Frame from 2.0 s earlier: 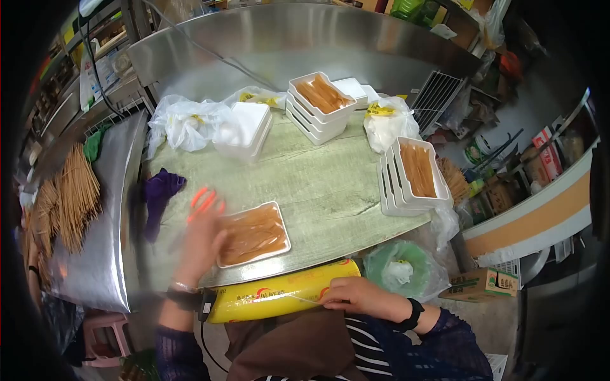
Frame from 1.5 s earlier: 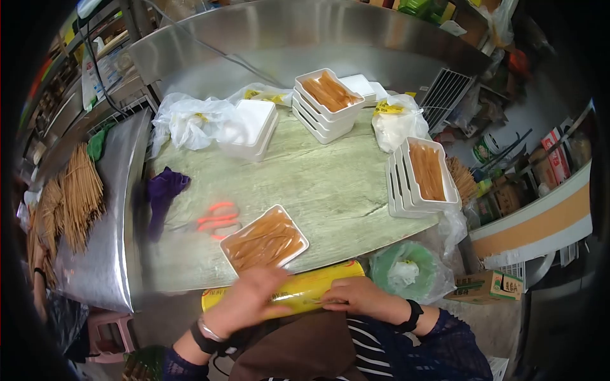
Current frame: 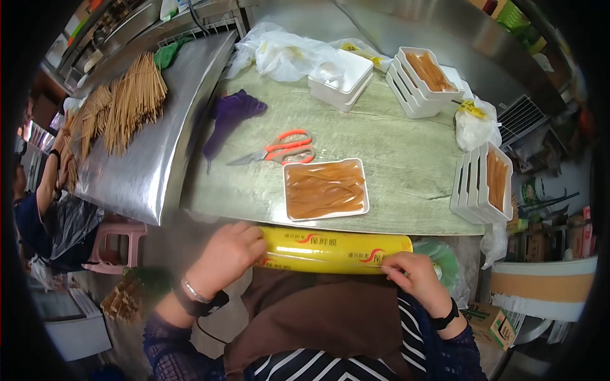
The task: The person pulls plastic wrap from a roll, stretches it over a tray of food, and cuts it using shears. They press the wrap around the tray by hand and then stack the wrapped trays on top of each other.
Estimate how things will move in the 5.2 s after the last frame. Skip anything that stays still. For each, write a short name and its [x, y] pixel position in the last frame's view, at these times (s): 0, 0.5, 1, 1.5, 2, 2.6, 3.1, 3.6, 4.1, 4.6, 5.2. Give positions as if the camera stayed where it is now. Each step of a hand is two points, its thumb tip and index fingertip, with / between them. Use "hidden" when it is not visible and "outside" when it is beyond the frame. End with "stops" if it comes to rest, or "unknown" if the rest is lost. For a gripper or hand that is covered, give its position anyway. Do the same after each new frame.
white tray of brown food strips: [326, 190] [326, 190] [326, 190] [326, 190] [336, 204] [337, 201] [341, 228] [355, 268] [345, 268] [341, 266] [347, 262]
left hand: [265, 254]/[258, 248] [233, 279]/[228, 270] [255, 170]/[235, 162] [285, 149]/[293, 162] [295, 180]/[304, 177] [295, 177]/[306, 189] [278, 194]/[299, 201] [326, 222]/[331, 229] [316, 237]/[325, 232] [310, 238]/[317, 231] [315, 236]/[322, 229]
right hand: [387, 271]/[389, 267] [439, 272]/[443, 268] [396, 148]/[401, 144] [369, 147]/[371, 152] [369, 187]/[363, 187] [377, 182]/[368, 195] [386, 186]/[369, 215] [384, 222]/[378, 249] [400, 239]/[401, 229] [405, 218]/[396, 218] [396, 200]/[388, 205]

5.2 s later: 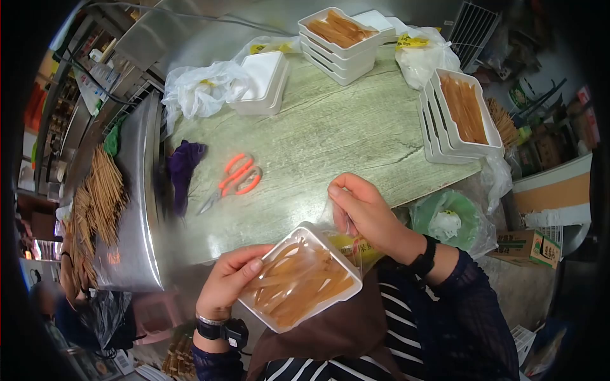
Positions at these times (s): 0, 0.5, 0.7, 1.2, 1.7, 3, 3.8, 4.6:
white tray of brown food strips: [299, 278] [303, 287] [306, 289] [291, 288] [289, 269] [280, 272] [283, 274] [265, 286]
left hand: [262, 263]/[273, 250] [270, 271]/[285, 228] [286, 265]/[308, 238] [289, 249]/[298, 227] [229, 268]/[216, 253] [200, 264]/[212, 267] [211, 277]/[220, 288] [261, 249]/[266, 253]
right hand: [333, 194]/[330, 201] [299, 254]/[288, 259] [303, 264]/[293, 269] [304, 230]/[310, 232] [305, 221]/[305, 222] [297, 225]/[297, 226] [297, 227]/[297, 229] [291, 239]/[291, 236]

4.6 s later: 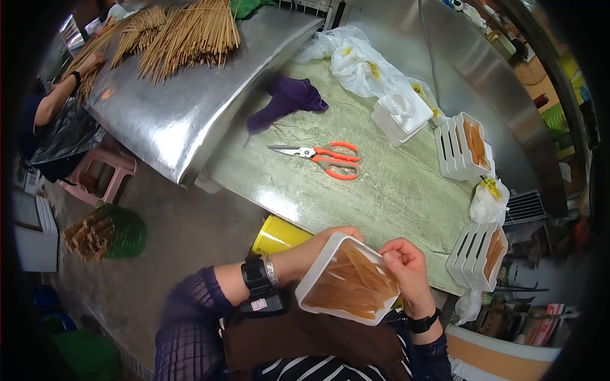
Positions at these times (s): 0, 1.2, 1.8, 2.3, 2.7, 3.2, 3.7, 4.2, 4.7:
white tray of brown food strips: [350, 280] [338, 276] [332, 264] [388, 229] [393, 208] [396, 191] [373, 159] [326, 147] [314, 234]
orange-handled shears: [320, 155] [320, 155] [344, 176] [456, 270] [406, 295] [339, 267] [337, 223] [358, 208] [358, 208]
left hand: [360, 246]/[358, 251] [309, 242]/[322, 243] [298, 230]/[310, 232] [365, 169]/[371, 187] [371, 147]/[380, 166] [360, 129]/[375, 145] [324, 106]/[346, 120] [289, 111]/[318, 124] [283, 173]/[293, 178]
right hand: [383, 255]/[381, 252] [374, 233]/[368, 231] [369, 192]/[368, 173] [445, 290]/[459, 261] [417, 315]/[425, 285] [356, 292]/[355, 258] [347, 240]/[345, 216] [381, 216]/[375, 205] [408, 218]/[404, 213]

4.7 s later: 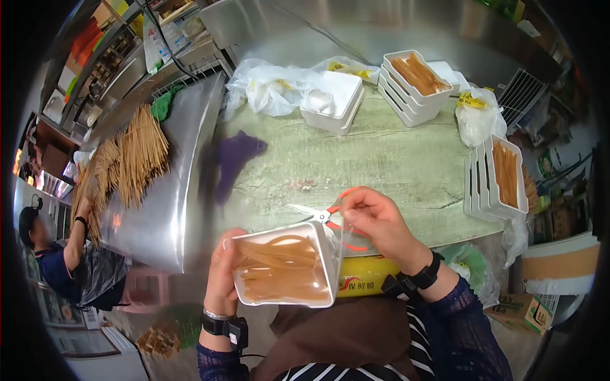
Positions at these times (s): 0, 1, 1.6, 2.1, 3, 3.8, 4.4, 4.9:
white tray of brown food strips: [283, 266] [300, 248] [331, 251] [362, 221] [374, 235] [337, 303] [349, 313] [354, 316]
left hand: [228, 236]/[245, 232] [251, 238]/[262, 230] [262, 224]/[291, 209] [287, 256]/[282, 256] [287, 273]/[288, 273] [286, 280]/[288, 272] [311, 255]/[313, 254] [347, 264]/[352, 269]
right hand: [346, 214]/[342, 211] [326, 241]/[340, 221] [357, 215]/[355, 224] [383, 186]/[379, 201] [390, 201]/[383, 210] [357, 257]/[350, 257] [361, 270]/[348, 268] [361, 271]/[356, 270]

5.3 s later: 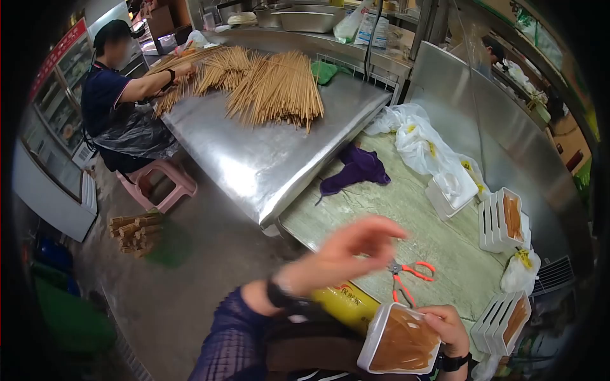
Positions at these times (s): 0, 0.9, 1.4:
white tray of brown food strips: [402, 340] [403, 312] [393, 314]
left hand: [386, 262]/[401, 236] [394, 290]/[406, 264] [399, 260]/[404, 274]
right hand: [425, 315]/[414, 314] [438, 302]/[430, 297] [426, 302]/[421, 297]

